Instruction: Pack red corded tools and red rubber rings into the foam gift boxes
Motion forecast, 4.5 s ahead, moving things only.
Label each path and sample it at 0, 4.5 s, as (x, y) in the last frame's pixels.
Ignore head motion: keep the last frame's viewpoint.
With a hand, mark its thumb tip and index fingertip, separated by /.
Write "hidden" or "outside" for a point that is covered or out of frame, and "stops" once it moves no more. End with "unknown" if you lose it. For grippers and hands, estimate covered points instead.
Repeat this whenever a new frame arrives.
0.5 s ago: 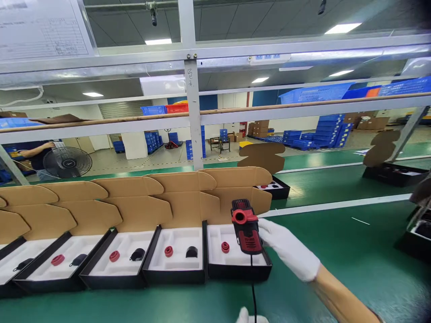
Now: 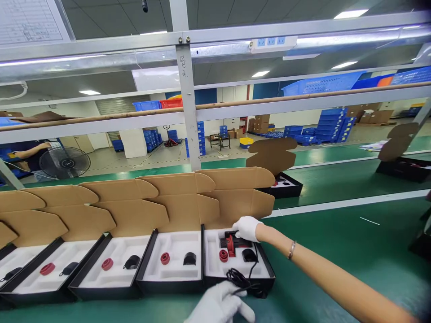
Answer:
red and black corded tool: (236, 242) (270, 238)
left hand: (243, 296)/(249, 294) (212, 255)/(218, 260)
right hand: (241, 234)/(239, 234) (217, 257)/(218, 249)

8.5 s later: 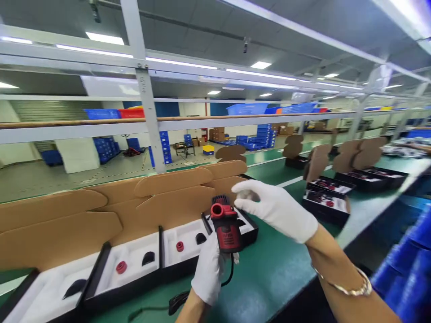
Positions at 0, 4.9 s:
red and black corded tool: (226, 226) (187, 233)
left hand: (223, 232)/(235, 248) (172, 249)/(188, 262)
right hand: (235, 205)/(234, 197) (220, 198)/(219, 202)

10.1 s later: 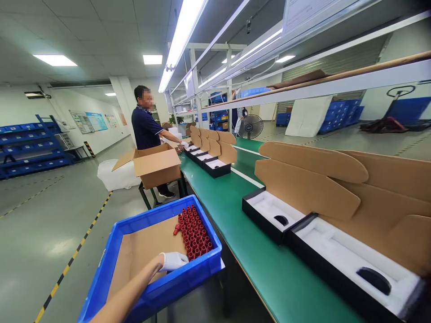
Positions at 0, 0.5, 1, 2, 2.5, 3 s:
handful of red rubber rings: hidden (173, 261) (319, 309) outside outside (321, 264)
left hand: (193, 240)/(193, 243) (189, 245)/(184, 254) (322, 276)/(339, 311) outside (420, 319)/outside (322, 260)/(323, 248)

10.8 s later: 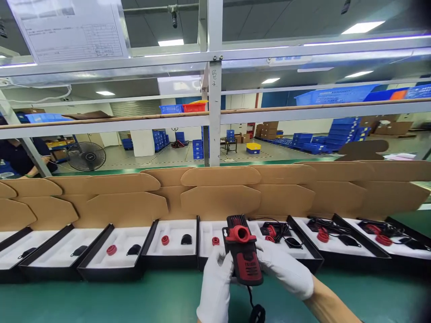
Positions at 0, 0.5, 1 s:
red and black corded tool: (243, 251) (241, 222) (227, 231)
right hand: (244, 249)/(230, 244) (245, 221)/(236, 220) (230, 222)/(227, 221)

